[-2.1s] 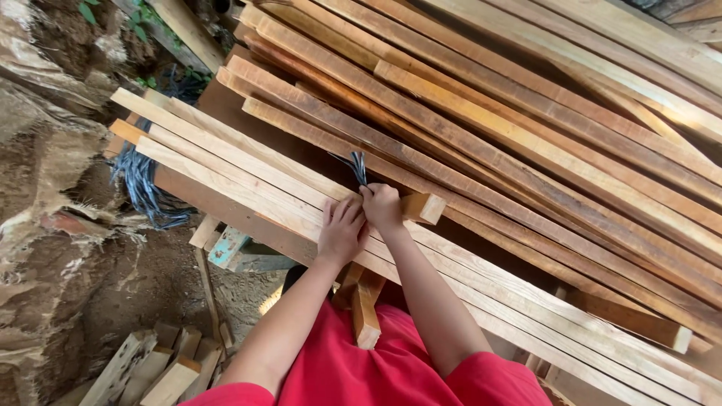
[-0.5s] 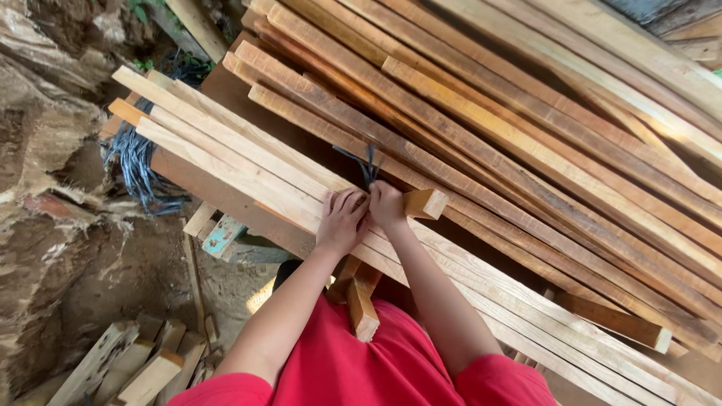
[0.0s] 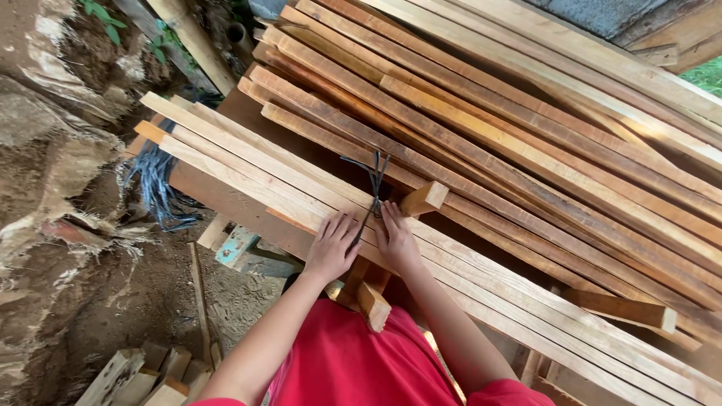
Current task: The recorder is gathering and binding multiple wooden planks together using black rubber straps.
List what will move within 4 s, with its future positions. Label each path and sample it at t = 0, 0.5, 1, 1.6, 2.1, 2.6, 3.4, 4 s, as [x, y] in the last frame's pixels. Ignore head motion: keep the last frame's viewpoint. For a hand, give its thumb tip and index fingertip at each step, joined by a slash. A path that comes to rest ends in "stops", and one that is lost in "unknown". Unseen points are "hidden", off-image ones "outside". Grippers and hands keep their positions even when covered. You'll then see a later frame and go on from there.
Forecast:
black rubber strap: hidden hidden hidden hidden [190, 165] [265, 178] [482, 272] [489, 236]
left hand: [360, 245]/[363, 221] [345, 252]/[356, 227] [214, 201]/[223, 197] [151, 161]/[159, 153] [177, 163]/[187, 155] [178, 167]/[183, 161] [401, 248]/[402, 231] [425, 313]/[464, 276]
right hand: [376, 228]/[381, 206] [359, 232]/[372, 204] [236, 196]/[248, 186] [204, 159]/[210, 164] [185, 160]/[184, 175] [284, 184]/[283, 191] [489, 310]/[484, 311] [507, 284]/[506, 281]

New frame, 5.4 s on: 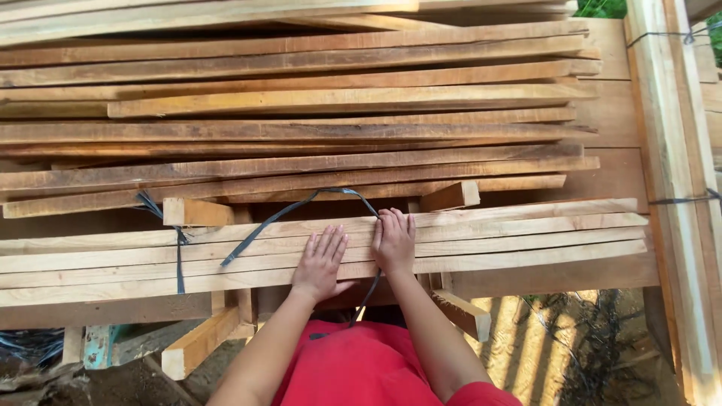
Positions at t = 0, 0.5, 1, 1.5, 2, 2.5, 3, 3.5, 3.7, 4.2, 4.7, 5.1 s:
black rubber strap: [344, 192] [318, 246] [300, 306] [377, 281] [375, 261] [372, 239] [370, 215] [362, 237] [364, 235] [379, 234] [373, 211] [368, 207]
left hand: [353, 285]/[347, 236] [325, 232]/[341, 249] [363, 333]/[353, 330] [351, 247]/[349, 240] [376, 217]/[353, 223] [382, 224]/[370, 231] [379, 221]/[373, 228] [370, 234]/[375, 224] [371, 234]/[375, 226] [364, 237]/[376, 223] [369, 238]/[376, 228] [366, 234]/[371, 227]
right hand: [378, 222]/[378, 221] [354, 275]/[351, 269] [334, 298]/[332, 299] [375, 283]/[371, 285] [378, 273]/[377, 274] [378, 282]/[374, 284] [378, 303]/[374, 313] [379, 311]/[387, 315] [389, 297]/[394, 308] [375, 203]/[374, 206] [384, 188]/[378, 198] [372, 229]/[373, 222]

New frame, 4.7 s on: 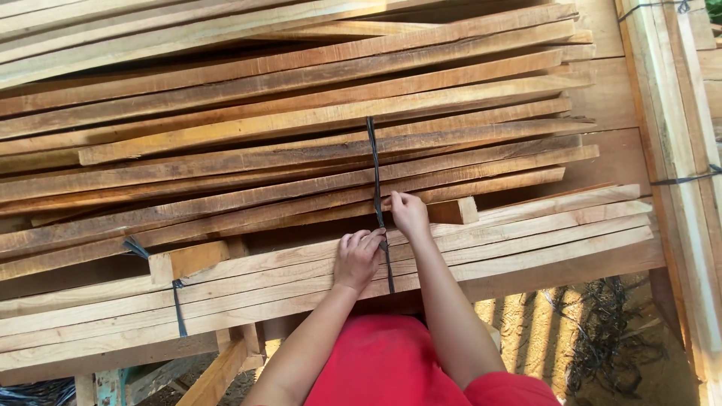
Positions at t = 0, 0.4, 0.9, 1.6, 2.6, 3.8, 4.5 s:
black rubber strap: [380, 220] [375, 215] [384, 244] [392, 241] [388, 210] [369, 219] [374, 227]
left hand: [379, 248]/[385, 237] [376, 245]/[380, 237] [361, 216]/[368, 216] [380, 245]/[383, 241] [376, 228]/[381, 231] [383, 227]/[382, 222] [380, 235]/[382, 230]
right hand: [389, 194]/[384, 205] [380, 237]/[380, 230] [389, 286]/[380, 287] [398, 257]/[387, 255] [387, 201]/[378, 201] [388, 234]/[384, 236] [390, 228]/[388, 233]

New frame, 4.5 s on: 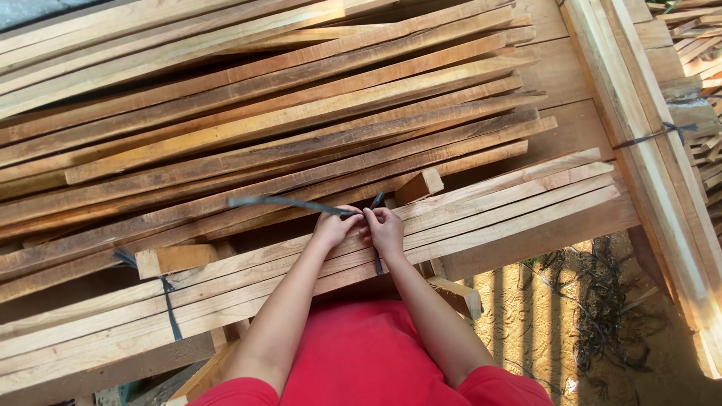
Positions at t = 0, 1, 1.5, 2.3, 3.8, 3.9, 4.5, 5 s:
left hand: [359, 219]/[360, 214] [355, 206]/[352, 219] [351, 198]/[357, 211] [355, 212]/[358, 225] [353, 208]/[358, 216] [354, 207]/[358, 216] [356, 201]/[363, 215] [365, 208]/[359, 216]
right hand: [367, 211]/[366, 216] [365, 227]/[360, 213] [360, 236]/[365, 246] [366, 233]/[363, 241] [363, 223]/[360, 236] [359, 211]/[357, 223] [358, 241]/[361, 248] [358, 241]/[364, 245]

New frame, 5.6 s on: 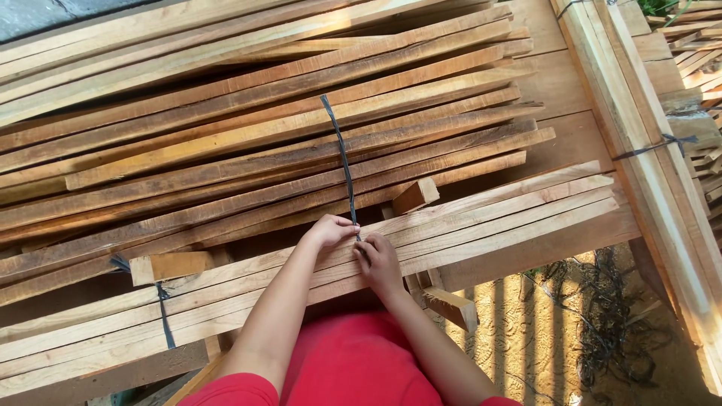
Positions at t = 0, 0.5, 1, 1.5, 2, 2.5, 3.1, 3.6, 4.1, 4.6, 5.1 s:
black rubber strap: [355, 228] [355, 227] [358, 224] [357, 225] [357, 212] [357, 227] [364, 229] [361, 228] stops
left hand: [360, 231]/[357, 227] [359, 219]/[356, 222] [359, 206]/[364, 216] [355, 204]/[361, 215] [350, 202]/[357, 213] [350, 205]/[356, 216] [369, 233]/[365, 231] [365, 230]/[363, 229] [361, 223]/[361, 228] [356, 210]/[361, 214] [354, 209]/[362, 218]
right hand: [355, 250]/[357, 245] [355, 245]/[362, 247] [370, 232]/[361, 245] [359, 240]/[360, 249] [368, 195]/[358, 212] [357, 245]/[356, 257] [362, 245]/[367, 228] [359, 247]/[359, 237] [363, 233]/[362, 233] [355, 233]/[352, 230] [358, 245]/[357, 249]

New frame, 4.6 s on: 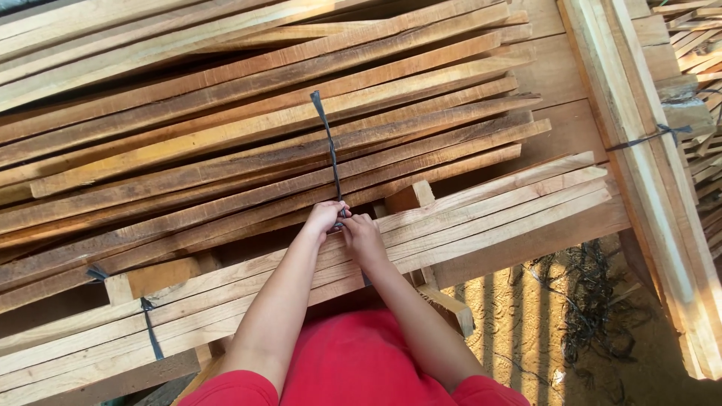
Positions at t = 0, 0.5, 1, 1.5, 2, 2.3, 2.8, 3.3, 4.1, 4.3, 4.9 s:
black rubber strap: [342, 215] [343, 220] [345, 212] [351, 209] [351, 212] [348, 214] [354, 215] [351, 215] [351, 216] [352, 228] [356, 228]
left hand: [342, 202]/[347, 206] [339, 202]/[348, 212] [333, 202]/[334, 207] [338, 217]/[351, 208] [344, 220]/[346, 218] [345, 221]/[346, 218] [345, 222]/[346, 220] [347, 220]/[346, 218] [351, 210]/[347, 211] [345, 211]/[346, 212] [355, 213]/[354, 213]
right hand: [340, 228]/[338, 225] [343, 242]/[343, 246] [344, 219]/[352, 218] [348, 216]/[345, 223] [345, 220]/[346, 215] [351, 226]/[345, 221] [352, 224]/[355, 226] [354, 226]/[357, 220] [351, 224]/[358, 228] [355, 247]/[361, 252] [358, 236]/[359, 239]

